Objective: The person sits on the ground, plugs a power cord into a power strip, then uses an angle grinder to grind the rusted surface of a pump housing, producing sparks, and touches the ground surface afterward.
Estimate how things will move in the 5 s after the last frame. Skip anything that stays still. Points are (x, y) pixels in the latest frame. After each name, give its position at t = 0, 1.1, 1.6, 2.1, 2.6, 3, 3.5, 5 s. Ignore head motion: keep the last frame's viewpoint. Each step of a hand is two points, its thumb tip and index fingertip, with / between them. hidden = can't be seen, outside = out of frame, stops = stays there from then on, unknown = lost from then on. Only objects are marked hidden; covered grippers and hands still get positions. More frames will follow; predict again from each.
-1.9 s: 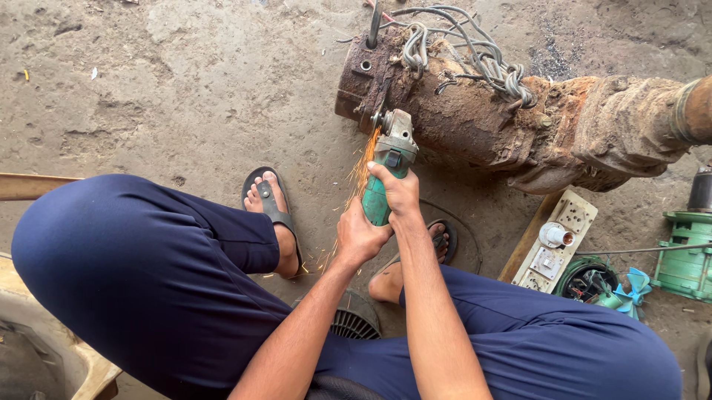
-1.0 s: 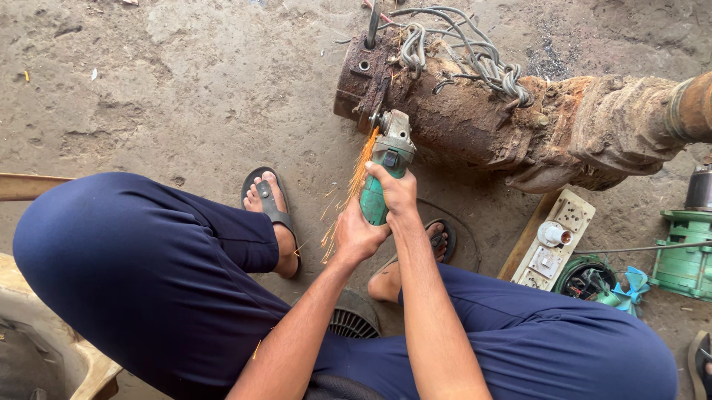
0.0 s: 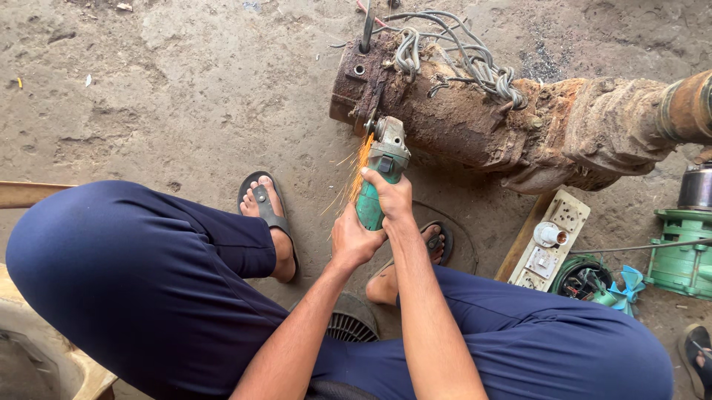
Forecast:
green angle grinder: (382, 171) (381, 172) (388, 177) (406, 174) (458, 195) (484, 199) (505, 180) (508, 181)
left hand: (390, 226)/(363, 212) (390, 227)/(363, 214) (394, 231)/(367, 218) (408, 231)/(378, 212) (443, 263)/(416, 222) (462, 266)/(438, 223) (473, 259)/(449, 203) (465, 262)/(454, 212)
right hand: (363, 172)/(370, 170) (363, 172)/(369, 169) (371, 176)/(374, 176) (401, 171)/(391, 177) (470, 201)/(442, 189) (523, 217)/(469, 189) (519, 201)/(488, 167) (547, 189)/(491, 164)

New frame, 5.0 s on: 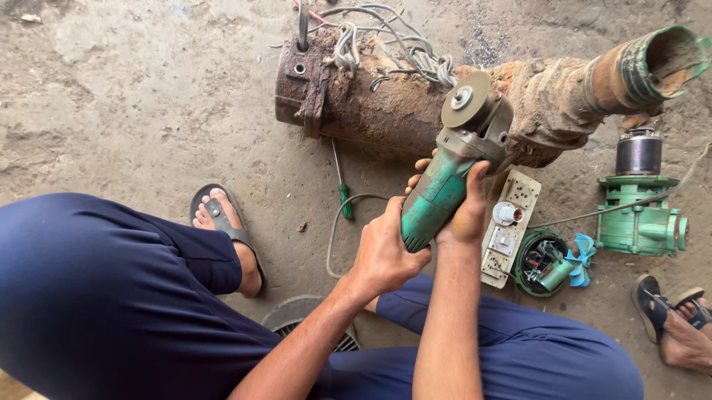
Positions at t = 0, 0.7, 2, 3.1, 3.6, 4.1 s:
green angle grinder: (454, 167) (443, 164) (444, 168) (555, 208) (554, 215) (494, 161)
left hand: (425, 250)/(409, 202) (417, 247)/(404, 201) (417, 247)/(402, 197) (499, 286)/(492, 227) (497, 293)/(491, 236) (483, 235)/(457, 186)
right hand: (489, 170)/(438, 152) (494, 168)/(431, 144) (466, 183)/(434, 149) (539, 211)/(545, 184) (530, 222)/(543, 199) (472, 168)/(479, 147)

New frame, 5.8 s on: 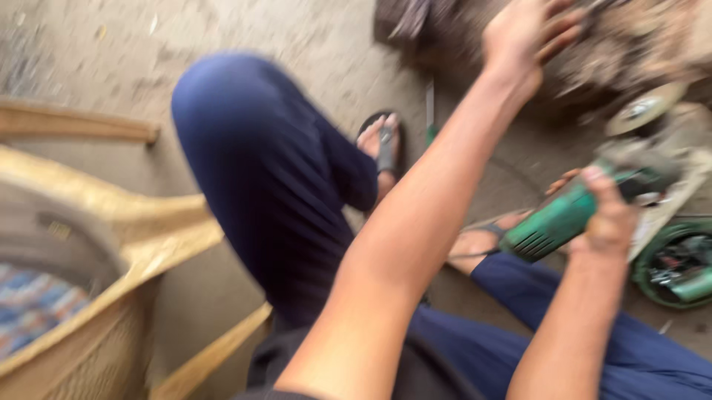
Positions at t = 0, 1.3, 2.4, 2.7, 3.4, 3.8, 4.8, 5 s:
green angle grinder: (595, 189) (671, 218) (632, 167) (631, 180) (596, 191) (576, 196) (573, 205) (585, 196)
right hand: (585, 174)/(575, 175) (688, 217)/(674, 190) (640, 159)/(628, 138) (636, 171)/(628, 150) (597, 188)/(590, 170) (574, 191)/(571, 172) (574, 192)/(564, 189) (589, 182)/(577, 180)

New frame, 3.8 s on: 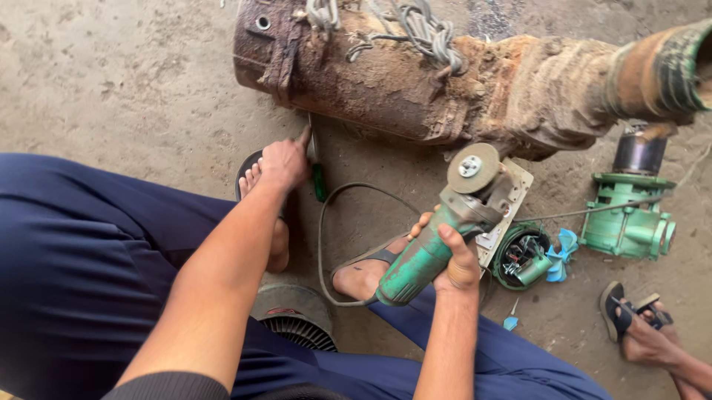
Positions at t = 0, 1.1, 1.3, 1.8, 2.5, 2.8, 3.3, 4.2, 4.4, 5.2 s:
green angle grinder: (445, 232) (444, 233) (452, 224) (446, 214) (448, 213) (449, 213) (450, 215) (462, 238) (459, 230) (457, 200)
left hand: (312, 162)/(307, 122) (399, 178)/(390, 186) (435, 264)/(430, 249) (436, 280)/(431, 254) (438, 279)/(433, 253) (436, 279)/(431, 255) (443, 282)/(436, 253) (417, 244)/(411, 203) (435, 273)/(425, 231) (459, 266)/(442, 236)
right hand: (443, 231)/(439, 208) (443, 223)/(436, 218) (453, 214)/(445, 209) (465, 214)/(435, 203) (469, 210)/(433, 207) (468, 210)/(436, 204) (456, 213)/(438, 210) (463, 223)/(456, 217) (455, 218)/(452, 213) (448, 197)/(449, 192)

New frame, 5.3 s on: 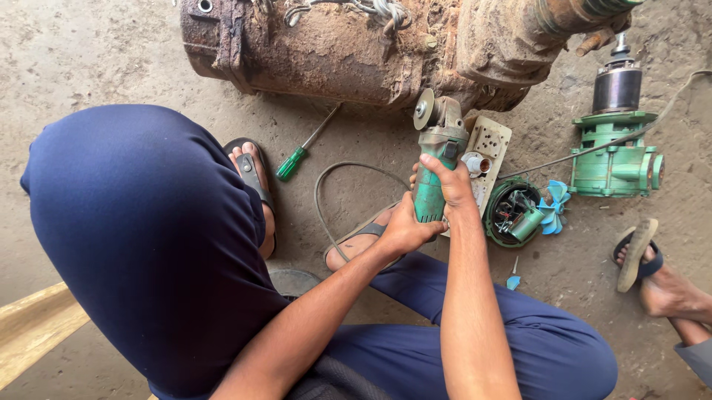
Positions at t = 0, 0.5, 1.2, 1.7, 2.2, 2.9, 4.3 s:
green angle grinder: (435, 161) (435, 159) (436, 156) (442, 150) (406, 153) (423, 211) (425, 222)
left hand: (445, 226)/(426, 201) (447, 223)/(425, 195) (447, 219)/(425, 192) (441, 220)/(416, 191) (383, 179)/(357, 162) (141, 25)/(176, 36) outside
right hand: (424, 158)/(426, 155) (422, 156)/(426, 151) (423, 153)/(426, 149) (432, 146)/(427, 147) (399, 142)/(388, 146) (429, 200)/(416, 197) (436, 213)/(417, 208)

